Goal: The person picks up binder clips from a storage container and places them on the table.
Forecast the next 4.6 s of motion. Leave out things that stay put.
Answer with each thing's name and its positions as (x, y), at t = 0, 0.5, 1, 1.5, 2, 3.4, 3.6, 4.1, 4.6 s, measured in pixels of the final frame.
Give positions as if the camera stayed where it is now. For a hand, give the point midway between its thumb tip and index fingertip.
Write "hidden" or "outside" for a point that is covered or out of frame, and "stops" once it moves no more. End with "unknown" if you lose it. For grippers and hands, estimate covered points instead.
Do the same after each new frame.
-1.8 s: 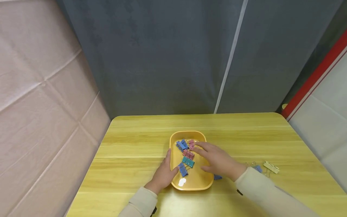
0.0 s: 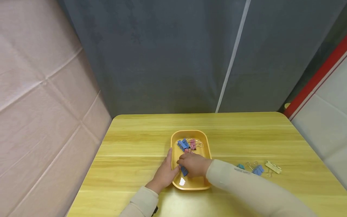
blue binder clip: (184, 171) (183, 171) (184, 171) (184, 171) (184, 171) (184, 166) (184, 165) (185, 160) (185, 158)
right hand: (183, 171) (182, 171) (183, 171) (183, 171) (184, 171) (183, 168) (183, 166) (184, 162) (184, 160)

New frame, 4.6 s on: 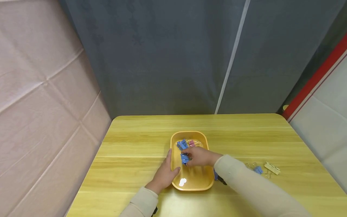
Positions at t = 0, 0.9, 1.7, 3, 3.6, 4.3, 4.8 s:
blue binder clip: (185, 159) (188, 153) (197, 146) (221, 145) (236, 143) (253, 145) (264, 148)
right hand: (184, 161) (188, 154) (196, 147) (221, 145) (236, 145) (254, 147) (265, 149)

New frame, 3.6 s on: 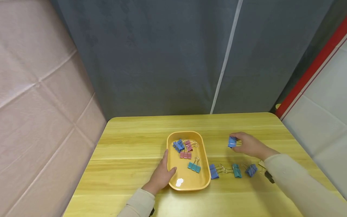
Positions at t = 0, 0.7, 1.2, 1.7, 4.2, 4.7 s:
blue binder clip: (232, 142) (249, 144) (259, 145) (268, 149) hidden hidden
right hand: (231, 143) (249, 145) (259, 147) (269, 150) unknown

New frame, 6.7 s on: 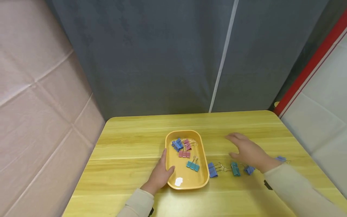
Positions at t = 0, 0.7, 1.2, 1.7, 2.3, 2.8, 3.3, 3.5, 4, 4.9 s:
right hand: (229, 147) (204, 153) (197, 157) (193, 165) stops

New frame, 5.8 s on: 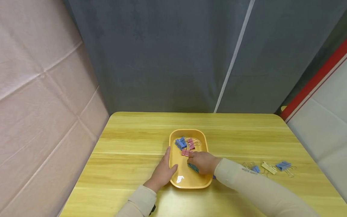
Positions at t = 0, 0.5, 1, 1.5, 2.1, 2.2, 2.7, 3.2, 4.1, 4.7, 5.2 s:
teal binder clip: (193, 167) (193, 166) (194, 163) (196, 159) (201, 156) (203, 156) (212, 158) (219, 163) (223, 176) (222, 184) (220, 190)
right hand: (194, 168) (194, 167) (193, 164) (195, 160) (201, 158) (203, 158) (211, 159) (219, 164) (223, 177) (221, 185) (219, 192)

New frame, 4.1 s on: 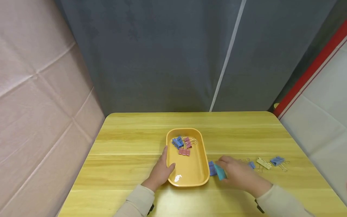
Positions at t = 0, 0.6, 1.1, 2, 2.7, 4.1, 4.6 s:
teal binder clip: (220, 172) (219, 181) (218, 186) (214, 191) stops
right hand: (220, 174) (219, 182) (217, 189) (215, 194) (215, 197) (214, 195) (213, 191)

